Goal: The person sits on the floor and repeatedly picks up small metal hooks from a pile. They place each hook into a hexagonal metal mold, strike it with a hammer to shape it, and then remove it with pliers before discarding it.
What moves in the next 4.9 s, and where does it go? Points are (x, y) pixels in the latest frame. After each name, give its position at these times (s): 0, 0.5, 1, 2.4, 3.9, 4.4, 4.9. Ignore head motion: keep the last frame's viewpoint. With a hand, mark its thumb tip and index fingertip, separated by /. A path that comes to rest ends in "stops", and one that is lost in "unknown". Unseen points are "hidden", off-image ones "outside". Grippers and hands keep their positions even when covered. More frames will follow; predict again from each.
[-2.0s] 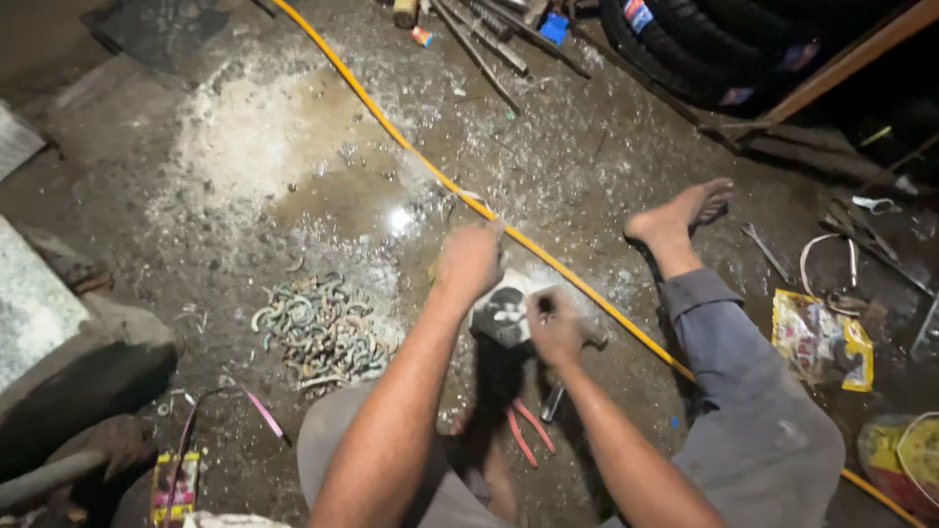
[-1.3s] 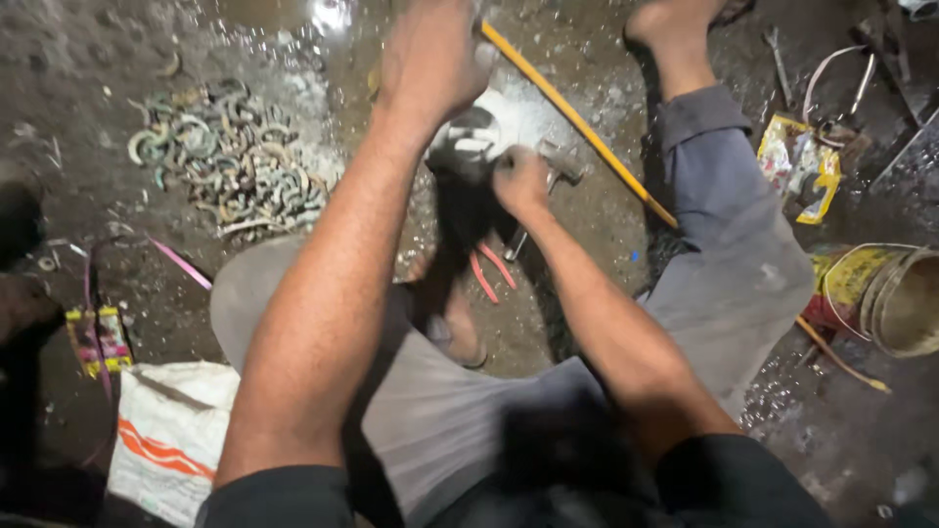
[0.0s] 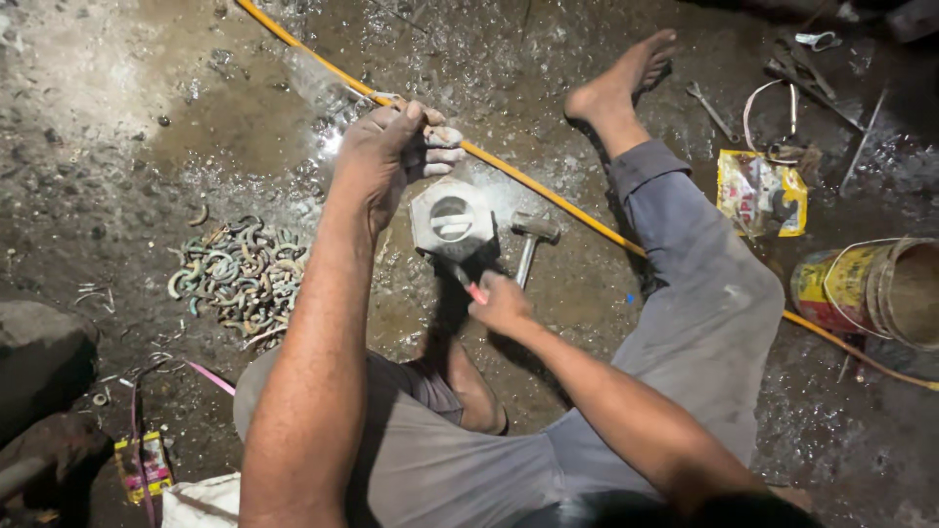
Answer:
red-handled pliers: (471, 287) (499, 206) (501, 218) (471, 228) (503, 227) (467, 277) (464, 320)
small copper-colored metal hook: (417, 117) (460, 158) (469, 171) (446, 155) (444, 142) (436, 149) (453, 205)
left hand: (414, 103)/(434, 117) (460, 171)/(462, 182) (465, 174)/(466, 172) (439, 137)/(449, 148) (447, 154)/(439, 147) (435, 161)/(440, 152) (443, 204)/(438, 200)
right hand: (473, 298)/(485, 292) (496, 241)/(502, 234) (486, 247)/(492, 241) (460, 261)/(460, 267) (495, 267)/(496, 250) (468, 302)/(471, 297) (490, 282)/(511, 282)

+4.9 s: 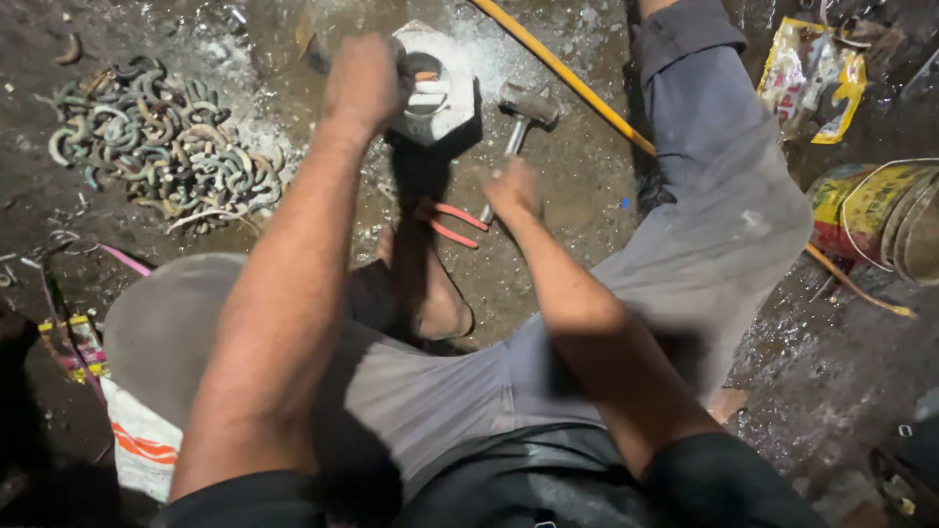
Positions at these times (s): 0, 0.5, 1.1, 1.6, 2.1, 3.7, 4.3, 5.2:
red-handled pliers: (443, 219) (443, 219) (443, 219) (443, 219) (443, 219) (443, 219) (443, 219) (417, 230)
steel-handled hammer: (516, 136) (521, 107) (460, 91) (467, 90) (486, 110) (501, 233) stops
small copper-colored metal hook: (423, 76) (444, 78) (434, 83) (439, 80) (446, 77) (431, 113) (433, 67) (391, 29)
left hand: (409, 74)/(402, 68) (424, 91)/(419, 86) (423, 90)/(419, 80) (422, 93)/(419, 82) (432, 87)/(424, 82) unknown
right hand: (468, 178)/(493, 177) (506, 140)/(524, 144) (456, 126)/(476, 142) (462, 128)/(479, 142) (479, 143)/(478, 165) (440, 116)/(446, 112) (462, 93)/(472, 77) (442, 240)/(444, 229)

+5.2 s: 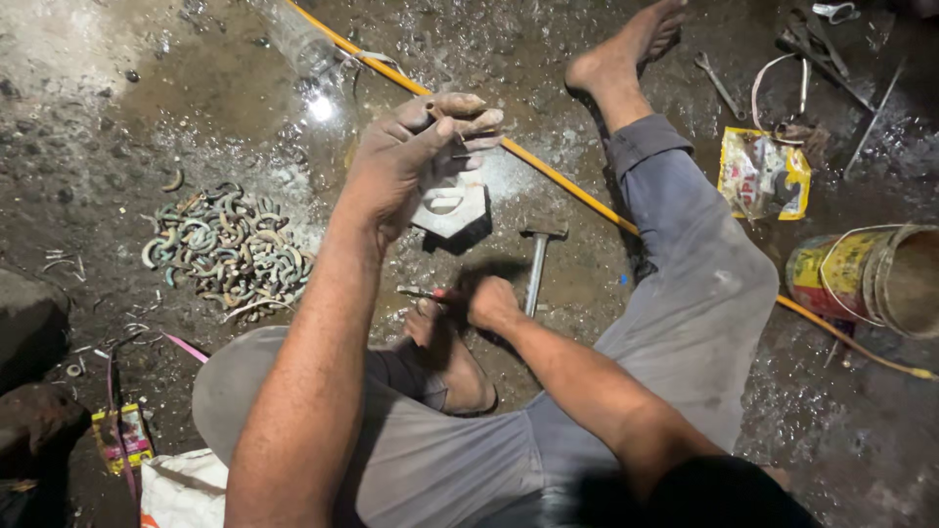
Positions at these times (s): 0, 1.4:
red-handled pliers: (440, 296) (443, 276)
small copper-colored metal hook: (452, 110) (488, 170)
left hand: (454, 128)/(471, 112) (475, 142)/(482, 154)
right hand: (464, 304)/(465, 294) (483, 182)/(498, 163)

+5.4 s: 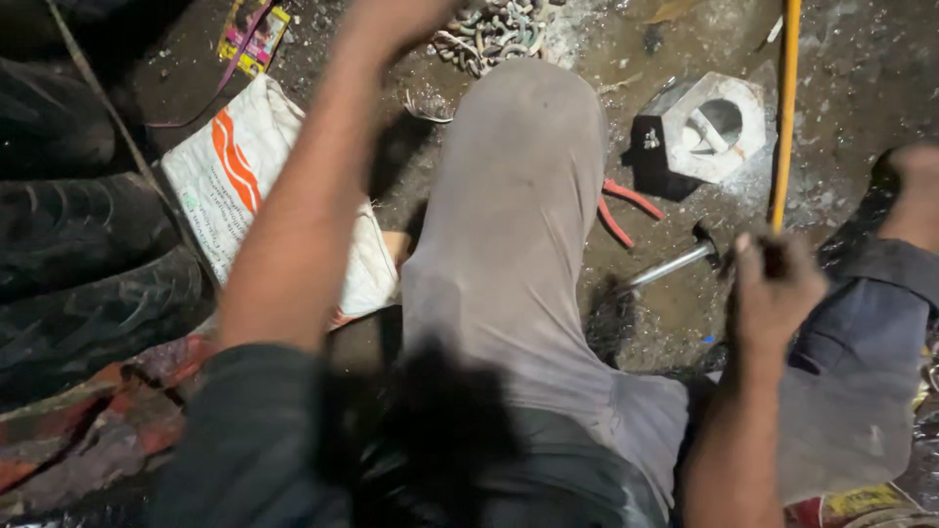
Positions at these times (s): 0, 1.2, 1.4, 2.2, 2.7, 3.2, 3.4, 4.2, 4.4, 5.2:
steel-handled hammer: (682, 261) (682, 261) (682, 261) (682, 261) (682, 261) (682, 261) (682, 261) (700, 269) (696, 260) (845, 220)
small greenish metal hook: hidden hidden hidden hidden hidden outside outside (660, 139) (647, 142) (667, 162)
left hand: (459, 38)/(453, 24) (416, 166)/(404, 155) (413, 159)/(402, 152) (465, 29)/(462, 10) (476, 32)/outside outside outside (647, 139)/(643, 132) (631, 149)/(632, 142) (644, 162)/(643, 159)
right hand: (750, 232)/(757, 231) (716, 268)/(721, 269) (723, 262)/(728, 265) (708, 274)/(710, 276) (684, 270)/(688, 275) (682, 261)/(686, 265) (674, 260)/(675, 267) (639, 254)/(653, 273) (642, 254)/(656, 274) (732, 222)/(720, 235)

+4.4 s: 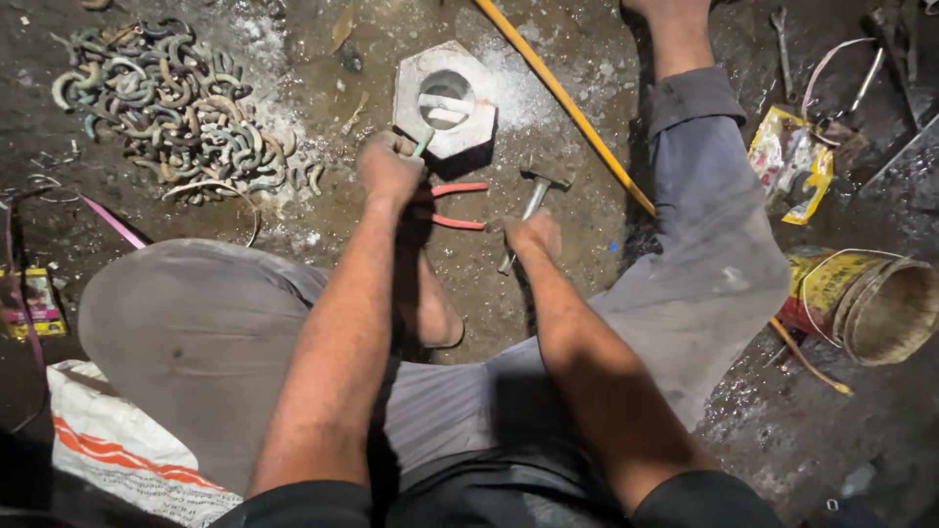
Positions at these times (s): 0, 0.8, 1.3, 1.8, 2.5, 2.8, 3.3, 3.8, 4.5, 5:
steel-handled hammer: (536, 199) (536, 129) (516, 123) (487, 133) (510, 153) (478, 146) (481, 157) (477, 165) (539, 117) (499, 132)
small greenish metal hook: (421, 144) (444, 149) stops
left hand: (414, 159)/(410, 155) (427, 165)/(426, 162) (428, 161)/(429, 159) (424, 163)/(423, 160) (431, 166)/(425, 160) (427, 165)/(421, 159) (426, 163)/(425, 153) (427, 165)/(425, 152) (434, 167)/(424, 158) (438, 168)/(425, 162)
right hand: (506, 220)/(535, 221) (504, 173)/(514, 183) (497, 176)/(513, 165) (478, 177)/(498, 188) (479, 182)/(483, 169) (470, 185)/(492, 195) (470, 189)/(482, 194) (465, 195)/(479, 198) (497, 168)/(515, 172) (485, 172)/(519, 171)

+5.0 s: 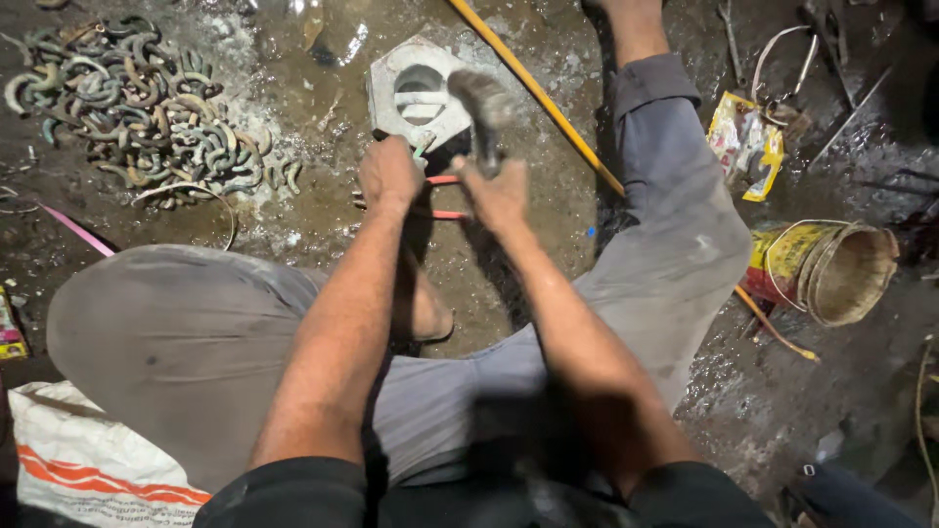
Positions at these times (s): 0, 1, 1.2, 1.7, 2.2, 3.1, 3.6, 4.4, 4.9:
steel-handled hammer: (483, 122) (480, 130) (519, 130) (505, 121) (478, 126) (463, 152) (460, 154) (496, 135) (504, 127)
left hand: (418, 161)/(405, 156) (423, 159)/(413, 157) (422, 163)/(414, 161) (419, 157)/(412, 164) (421, 158)/(410, 157) (428, 159)/(413, 151) (428, 161)/(412, 152) (432, 163)/(413, 153) (439, 165)/(412, 151)
right hand: (466, 165)/(499, 163) (462, 169)/(479, 175) (478, 165)/(487, 153) (471, 164)/(486, 169) (457, 173)/(468, 174) (455, 190)/(472, 189) (455, 191)/(468, 185) (465, 169)/(477, 164) (471, 164)/(492, 157)

